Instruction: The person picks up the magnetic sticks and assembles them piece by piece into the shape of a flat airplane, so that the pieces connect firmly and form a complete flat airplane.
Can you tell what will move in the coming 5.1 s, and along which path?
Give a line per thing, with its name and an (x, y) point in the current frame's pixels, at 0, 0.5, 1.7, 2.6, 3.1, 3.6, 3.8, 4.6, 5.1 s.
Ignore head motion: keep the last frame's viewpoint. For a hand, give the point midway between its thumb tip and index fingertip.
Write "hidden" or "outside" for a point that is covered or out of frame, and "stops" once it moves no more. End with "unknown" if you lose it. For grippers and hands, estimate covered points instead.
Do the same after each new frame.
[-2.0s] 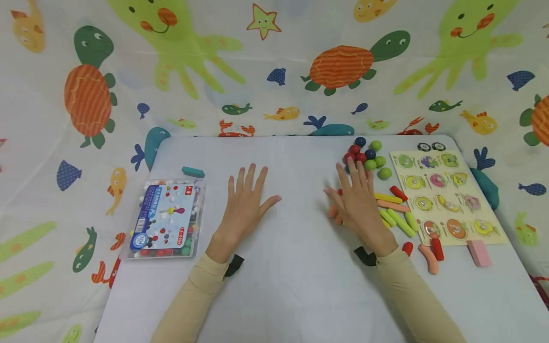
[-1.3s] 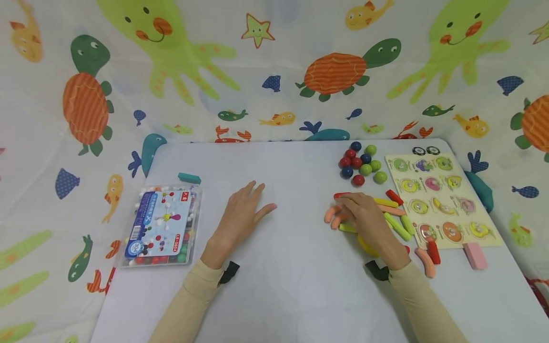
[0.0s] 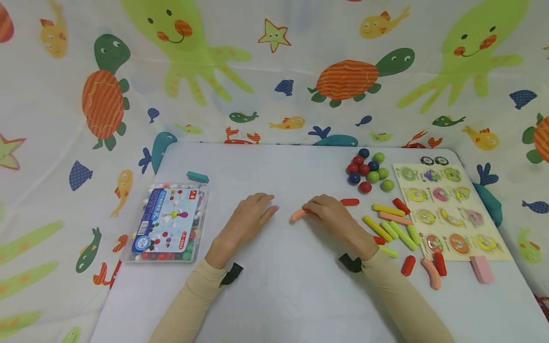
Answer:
pink curved magnetic stick: (298, 215) (267, 232) (272, 227) (272, 224) (272, 223) (272, 224) (272, 224) (273, 226) (271, 239)
pink curved magnetic stick: (343, 226) (343, 226) (342, 226) (296, 215) (289, 218) (289, 214) (296, 212) (286, 220) (284, 222)
left hand: (270, 204) (258, 205) (268, 231) (269, 227) (268, 226) (268, 227) (268, 226) (267, 228) (275, 224)
right hand: (301, 215) (268, 229) (336, 226) (292, 217) (286, 221) (283, 213) (285, 212) (283, 222) (281, 223)

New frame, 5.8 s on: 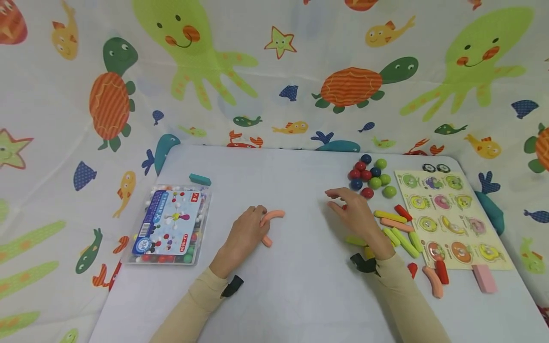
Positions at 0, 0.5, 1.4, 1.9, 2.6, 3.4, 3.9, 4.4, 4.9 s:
pink curved magnetic stick: (274, 214) (267, 211) (269, 212) (269, 212) (269, 212) (270, 212) (269, 210) (267, 209) (265, 207)
short red magnetic stick: (351, 207) (351, 207) (299, 209) (289, 212) (287, 211) (288, 211) (287, 210) (285, 208) (283, 204)
short lime green magnetic stick: (355, 241) (355, 241) (355, 241) (355, 241) (355, 241) (355, 241) (356, 237) (355, 227) (332, 212)
left hand: (262, 221) (260, 216) (262, 218) (263, 218) (264, 217) (268, 245) (268, 245) (268, 244) (269, 239)
right hand: (323, 200) (343, 209) (293, 212) (281, 215) (282, 213) (350, 225) (349, 241) (350, 231) (326, 216)

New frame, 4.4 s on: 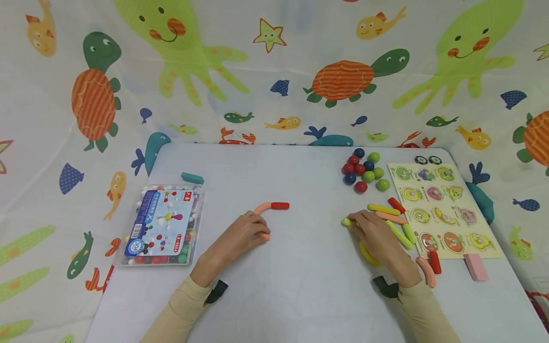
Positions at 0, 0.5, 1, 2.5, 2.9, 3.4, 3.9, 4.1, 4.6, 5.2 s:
short lime green magnetic stick: (349, 222) (326, 207) (284, 228) (277, 233) stops
red magnetic ball: (360, 187) (360, 187) (360, 187) (360, 187) (360, 187) (360, 187) (362, 186) (362, 186) (356, 180) (301, 193)
left hand: (263, 241) (264, 237) (265, 234) (256, 215) (259, 205) (266, 202) (270, 201) stops
right hand: (345, 225) (320, 211) (278, 232) (275, 231) (313, 190) (358, 176) (356, 184) (356, 185) (350, 178) (296, 194)

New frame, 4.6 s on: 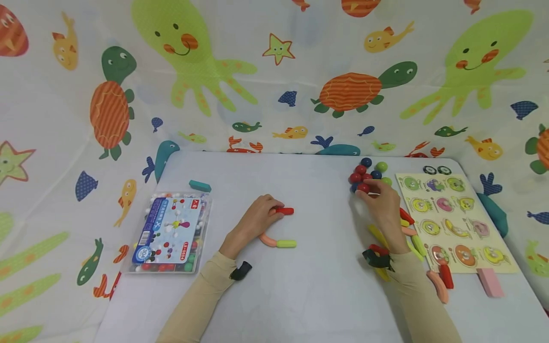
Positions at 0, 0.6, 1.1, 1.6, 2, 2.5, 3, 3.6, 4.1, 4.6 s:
red magnetic ball: (364, 189) (308, 202) (300, 208) stops
dark blue magnetic ball: (354, 188) (354, 188) (354, 188) (354, 188) (354, 188) (358, 188) (358, 190) (326, 200) (302, 238) (302, 241)
left hand: (278, 213) (277, 213) (277, 213) (277, 213) (279, 218) (283, 241) (283, 248) stops
right hand: (357, 186) (302, 202) (294, 210) (292, 210) (317, 189) (350, 182) (350, 188) (319, 202) (296, 241) (294, 244)

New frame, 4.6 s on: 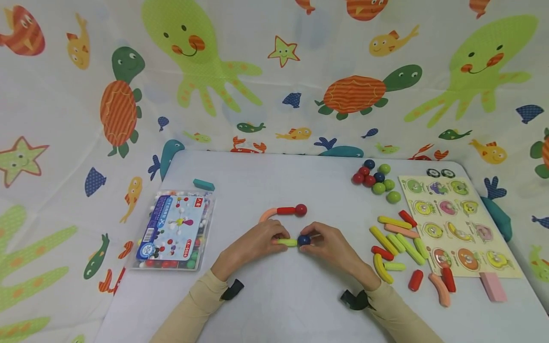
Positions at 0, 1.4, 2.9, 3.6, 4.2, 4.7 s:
short red magnetic stick: (286, 211) (280, 209) (272, 209) stops
short lime green magnetic stick: (287, 242) (279, 242) (270, 240) stops
red magnetic ball: (300, 210) (294, 209) (287, 209) stops
dark blue magnetic ball: (304, 241) (296, 240) (287, 240) stops
short red magnetic stick: (407, 218) (407, 218) (404, 218) (406, 211) (367, 176) (306, 184)
left hand: (283, 246) (257, 215) (264, 207) (273, 211) stops
right hand: (296, 244) (355, 205) (399, 214) (397, 212) (363, 176) (302, 180)

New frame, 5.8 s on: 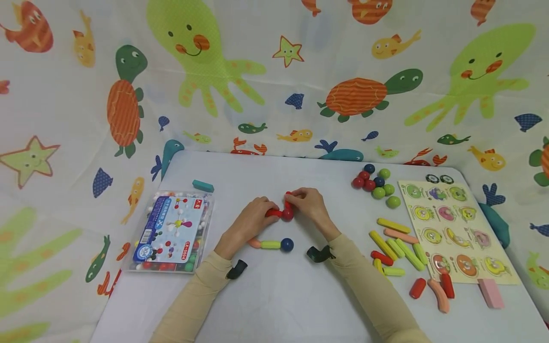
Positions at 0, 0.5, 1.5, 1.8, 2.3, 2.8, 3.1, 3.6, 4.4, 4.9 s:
green magnetic ball: (393, 202) (393, 202) (393, 202) (393, 202) (393, 202) (393, 201) (395, 199) (331, 177) (287, 188) (287, 189)
left hand: (273, 216) (273, 217) (273, 219) (274, 214) (280, 203) (286, 206) stops
right hand: (284, 197) (286, 201) (283, 241) (304, 221) (388, 188) (388, 199) (389, 197) (326, 175) (282, 187) (281, 188)

